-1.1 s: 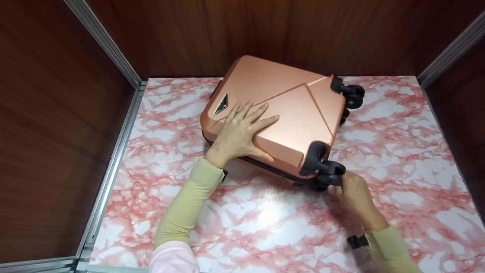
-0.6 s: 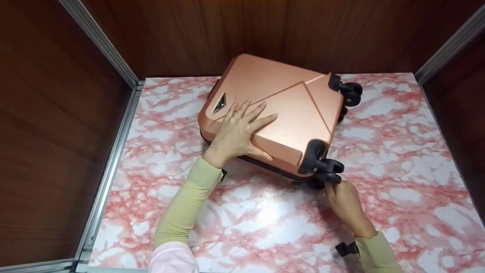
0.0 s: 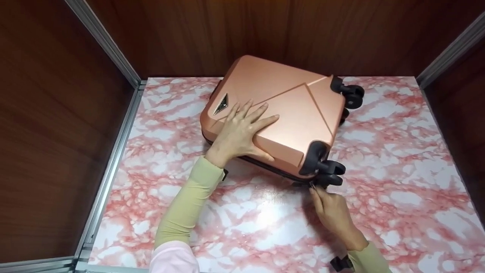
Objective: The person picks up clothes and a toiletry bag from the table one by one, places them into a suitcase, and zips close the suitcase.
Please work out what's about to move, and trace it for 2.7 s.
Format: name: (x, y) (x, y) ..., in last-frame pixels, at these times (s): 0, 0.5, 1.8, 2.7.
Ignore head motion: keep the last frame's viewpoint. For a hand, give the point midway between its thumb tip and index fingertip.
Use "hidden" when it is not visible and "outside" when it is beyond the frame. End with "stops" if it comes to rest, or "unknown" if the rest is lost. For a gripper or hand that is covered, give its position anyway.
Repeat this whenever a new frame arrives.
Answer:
rose gold hard-shell suitcase: (276, 116) (279, 114) (282, 93) (282, 92)
left hand: (278, 136) (288, 133) (301, 108) (301, 106)
right hand: (317, 191) (326, 183) (338, 149) (306, 152)

